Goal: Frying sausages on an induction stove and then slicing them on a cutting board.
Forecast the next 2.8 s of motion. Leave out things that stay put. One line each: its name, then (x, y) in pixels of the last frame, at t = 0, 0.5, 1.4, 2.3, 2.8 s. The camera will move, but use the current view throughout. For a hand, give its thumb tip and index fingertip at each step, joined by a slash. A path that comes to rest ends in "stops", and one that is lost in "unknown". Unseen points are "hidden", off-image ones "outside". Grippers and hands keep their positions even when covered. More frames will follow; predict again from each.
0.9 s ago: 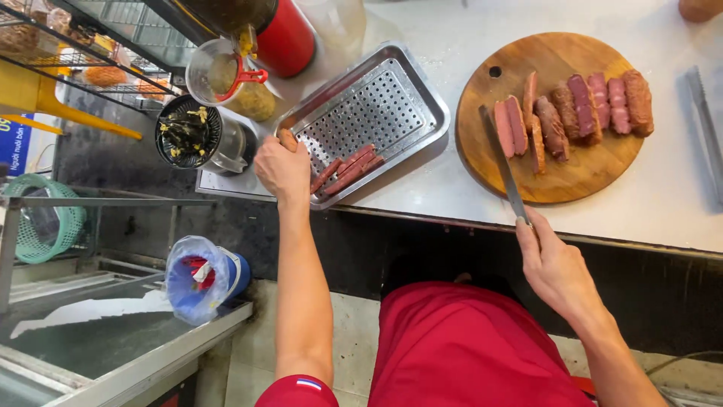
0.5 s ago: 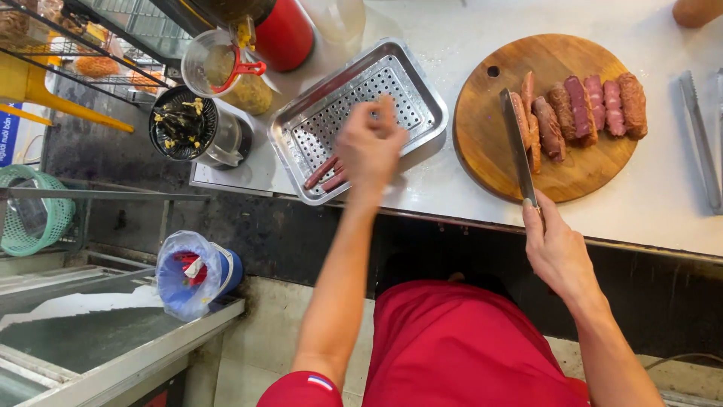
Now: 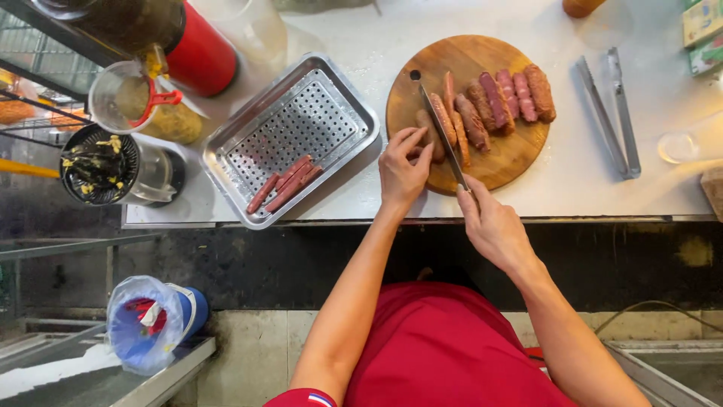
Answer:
long kitchen knife: (445, 140) (437, 135) (437, 141) (447, 165) (523, 194)
short fried sausage piece: (429, 135) (426, 135) (423, 134) (401, 130) (411, 136)
left hand: (431, 144)/(425, 128) (425, 147)/(421, 128) (422, 144)/(419, 126) (402, 144)/(394, 132) (410, 154)/(405, 142)
right hand: (461, 194)/(466, 176) (454, 187)/(460, 169) (457, 195)/(458, 183) (472, 214)/(470, 193) (514, 191)/(518, 163)

